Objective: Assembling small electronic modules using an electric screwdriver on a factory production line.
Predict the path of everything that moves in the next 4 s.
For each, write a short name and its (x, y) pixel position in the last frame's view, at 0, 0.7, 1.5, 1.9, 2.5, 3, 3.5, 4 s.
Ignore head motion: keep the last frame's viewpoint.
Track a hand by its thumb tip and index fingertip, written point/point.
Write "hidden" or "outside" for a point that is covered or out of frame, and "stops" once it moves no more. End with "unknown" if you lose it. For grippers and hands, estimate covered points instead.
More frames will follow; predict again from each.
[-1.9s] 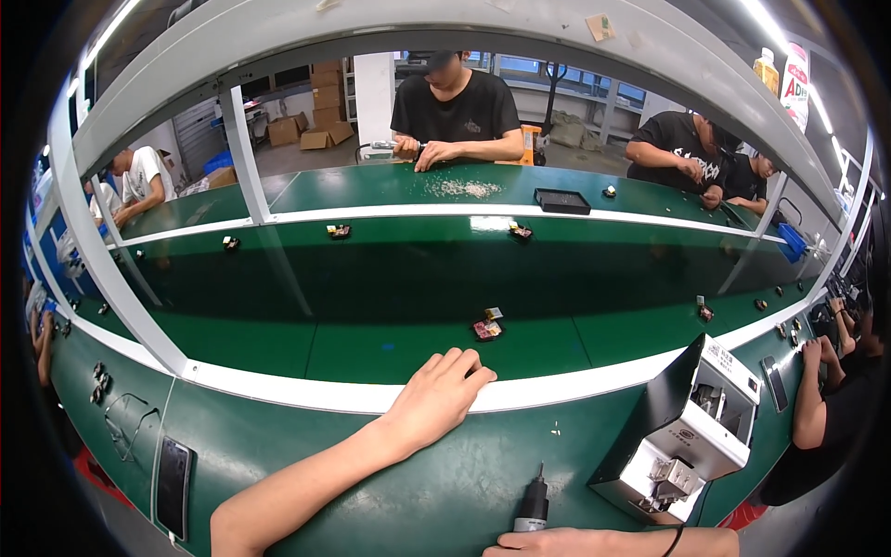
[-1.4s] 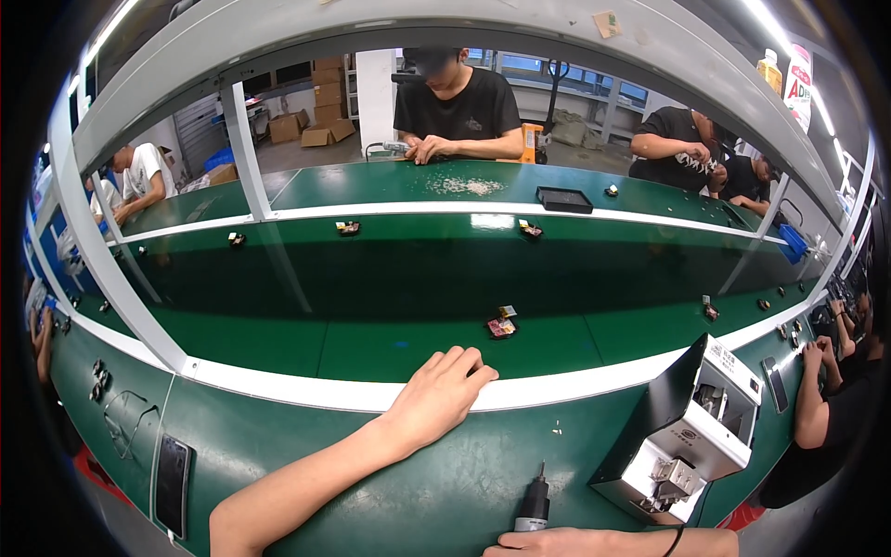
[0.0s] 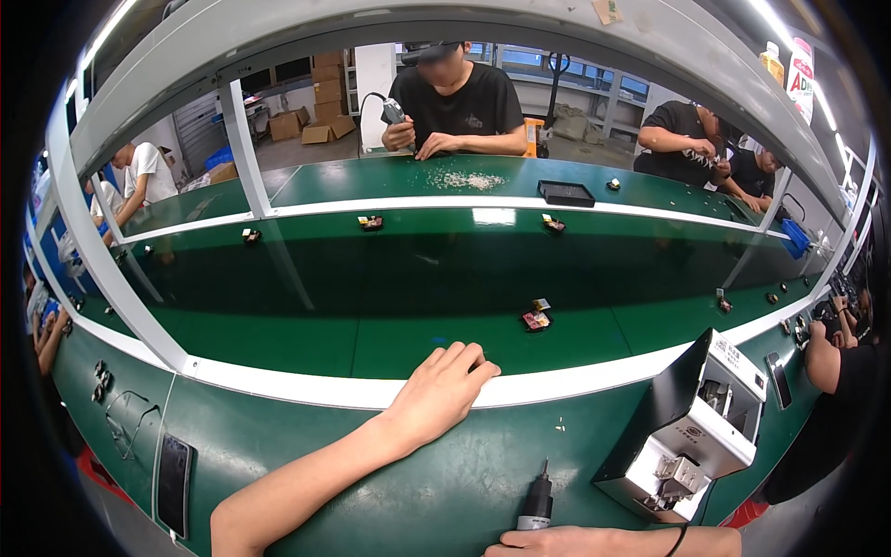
grey and black electric screwdriver: (533, 519) (532, 519) (531, 519) (527, 519) (527, 522) (528, 523) (514, 537) (523, 537)

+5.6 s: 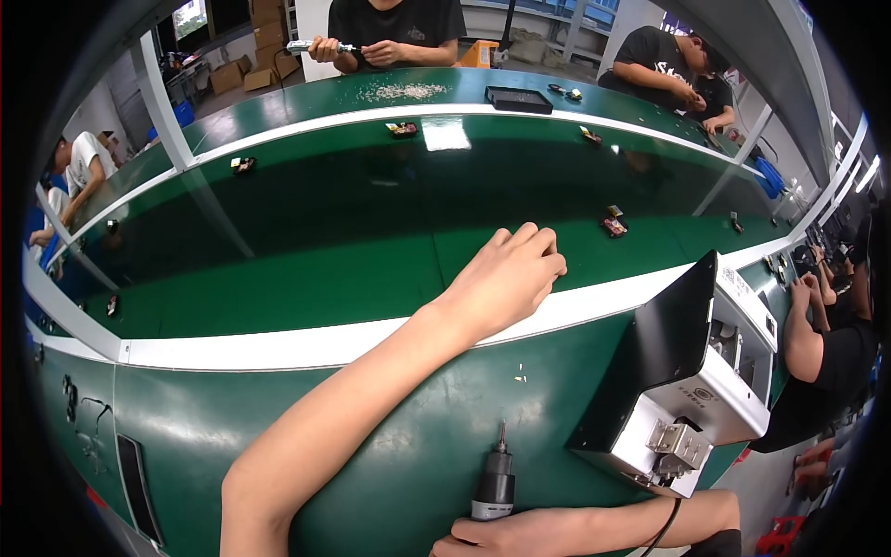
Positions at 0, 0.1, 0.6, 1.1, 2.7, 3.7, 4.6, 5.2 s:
small black module with red circuit board: (111, 304) (111, 304) (111, 304) (111, 304) (111, 304) (111, 304) (111, 304) (164, 294)
left hand: (541, 279)/(554, 272) (526, 288)/(550, 279) (342, 344)/(370, 322) (327, 344)/(351, 309) unknown

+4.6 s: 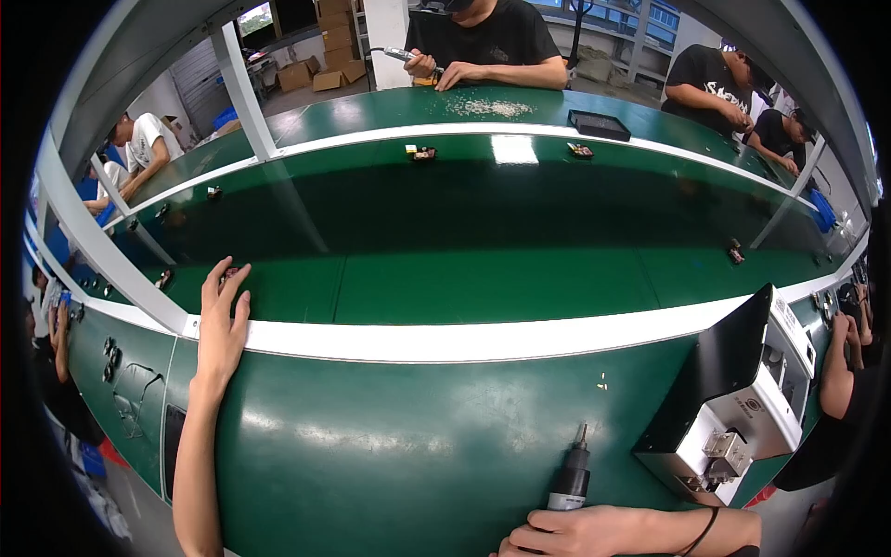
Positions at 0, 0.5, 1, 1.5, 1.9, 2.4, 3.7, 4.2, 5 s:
grey and black electric screwdriver: (565, 504) (570, 501) (568, 503) (566, 507) (565, 506) (569, 512) (616, 522) (597, 548) (638, 542)
small black module with red circuit board: (230, 274) (235, 278) (420, 449) (442, 481) (444, 488) (461, 496) (460, 511) (471, 515) (470, 515)
left hand: (248, 298)/(245, 268) (245, 286)/(238, 255) (407, 454)/(416, 434) (434, 511)/(440, 472) (427, 502)/(442, 480) (440, 511)/(460, 496) (445, 528)/(452, 522) stops
right hand: outside outside outside/(512, 556) outside outside/(510, 556) outside outside/(573, 504) outside/(581, 494) outside

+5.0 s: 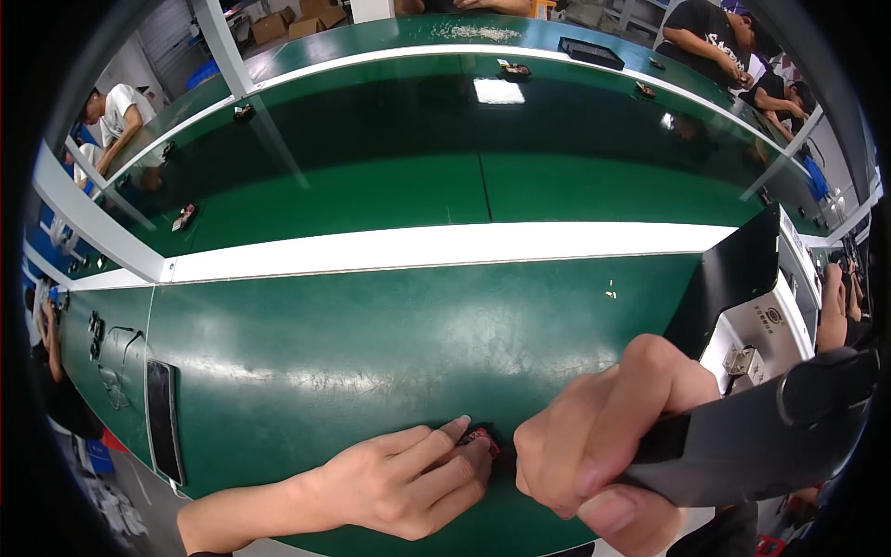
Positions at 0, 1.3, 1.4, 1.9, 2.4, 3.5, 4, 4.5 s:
grey and black electric screwdriver: (703, 446) (861, 353) (859, 353) (848, 380) (815, 434) (827, 440) (759, 413) (745, 437)
small black module with red circuit board: (482, 443) (472, 444) (474, 444) (468, 402) (414, 172) stops
small black module with red circuit board: (185, 216) (185, 216) (185, 216) (185, 216) hidden (501, 481) (516, 463) (511, 463)
left hand: (451, 464)/(459, 463) (450, 450)/(471, 448) (450, 449)/(474, 448) (436, 407)/(461, 404) (258, 214)/(239, 169) (488, 481)/(498, 451) (477, 466)/(486, 458) (477, 479)/(500, 455)

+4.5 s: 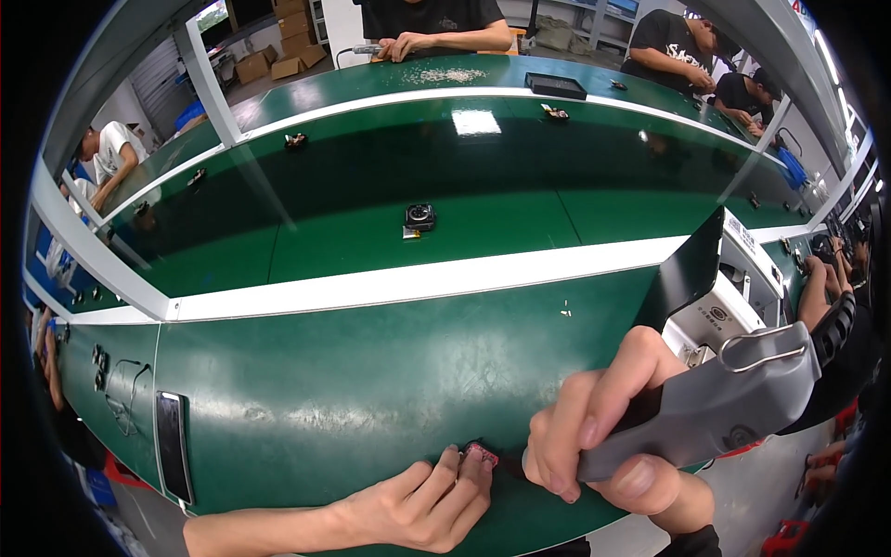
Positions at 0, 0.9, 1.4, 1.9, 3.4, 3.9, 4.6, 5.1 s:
grey and black electric screwdriver: (668, 418) (662, 407) (650, 440) (653, 439) (648, 487) (518, 462) (514, 456) (511, 456)
small black module with red circuit board: (480, 457) (482, 455) (480, 455) (487, 452) (379, 239) (369, 245) stops
left hand: (464, 485)/(482, 461) (466, 487)/(482, 461) (470, 487)/(486, 462) (467, 474)/(479, 465) (376, 258)/(377, 233) (358, 267)/(358, 263) stops
right hand: (632, 473)/(606, 404) (638, 447)/(598, 394) (585, 480)/(591, 423) (563, 506)/(587, 441) outside/(646, 553) (475, 519)/(482, 520) (472, 519)/(475, 512) (471, 518)/(472, 513)

